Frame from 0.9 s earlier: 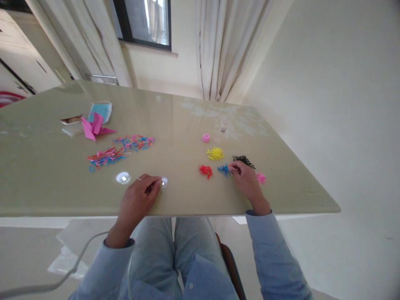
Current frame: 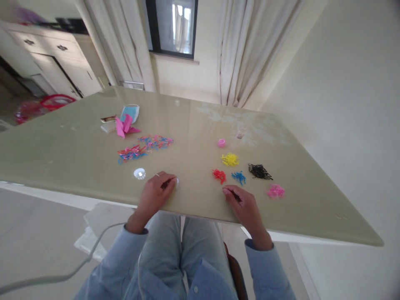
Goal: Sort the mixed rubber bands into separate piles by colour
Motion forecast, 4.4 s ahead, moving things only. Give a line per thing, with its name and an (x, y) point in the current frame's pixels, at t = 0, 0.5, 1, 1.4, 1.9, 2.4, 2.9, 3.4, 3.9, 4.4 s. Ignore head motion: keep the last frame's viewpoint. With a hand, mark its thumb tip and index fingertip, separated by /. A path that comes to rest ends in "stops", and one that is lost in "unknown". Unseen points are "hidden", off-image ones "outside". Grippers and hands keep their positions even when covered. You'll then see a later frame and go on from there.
red rubber band: hidden hidden hidden hidden hidden (137, 159) (201, 172) (226, 178) (220, 179) hidden
left hand: (175, 179)/(177, 181) (134, 164)/(137, 161) (122, 160)/(125, 161) (114, 160)/(118, 161) (118, 162)/(126, 161) (133, 161)/(136, 159) (200, 177)/(199, 175) (228, 179)/(225, 182) (217, 181)/(220, 181) (213, 182)/(215, 181)

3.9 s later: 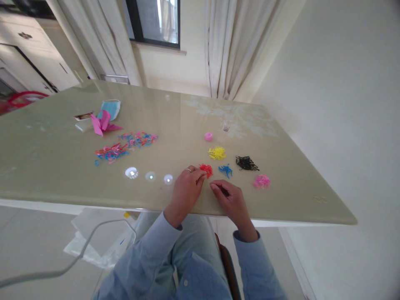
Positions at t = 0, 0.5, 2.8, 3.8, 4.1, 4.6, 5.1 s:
pink rubber band: hidden hidden hidden (167, 168) (208, 174) (269, 184) (264, 182)
left hand: (203, 176)/(207, 176) (199, 177)/(201, 176) (170, 178)/(173, 178) (167, 177)/(172, 178) (167, 177)/(170, 177) stops
right hand: (214, 185)/(209, 188) (213, 185)/(210, 188) (116, 159)/(117, 163) (165, 166)/(172, 171) (209, 172)/(210, 175) (268, 184)/(270, 189) (266, 182)/(263, 183)

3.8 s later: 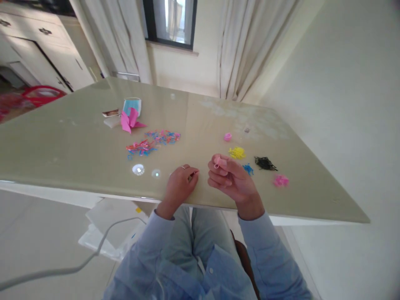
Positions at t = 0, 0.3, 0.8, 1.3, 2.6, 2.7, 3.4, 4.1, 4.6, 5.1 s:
pink rubber band: (216, 164) (250, 170) (294, 183) (284, 181) hidden hidden hidden hidden hidden hidden
left hand: (196, 173)/(199, 174) (196, 173)/(197, 174) (198, 174)/(195, 174) (197, 173)/(195, 174) (193, 169)/(195, 171) (179, 163)/(182, 165) (141, 155)/(142, 154) (136, 154)/(139, 153) (134, 155)/(136, 157) (124, 147)/(128, 151)
right hand: (218, 162)/(218, 167) (253, 168)/(250, 172) (294, 182)/(294, 187) (286, 181)/(283, 182) (221, 179)/(219, 180) stops

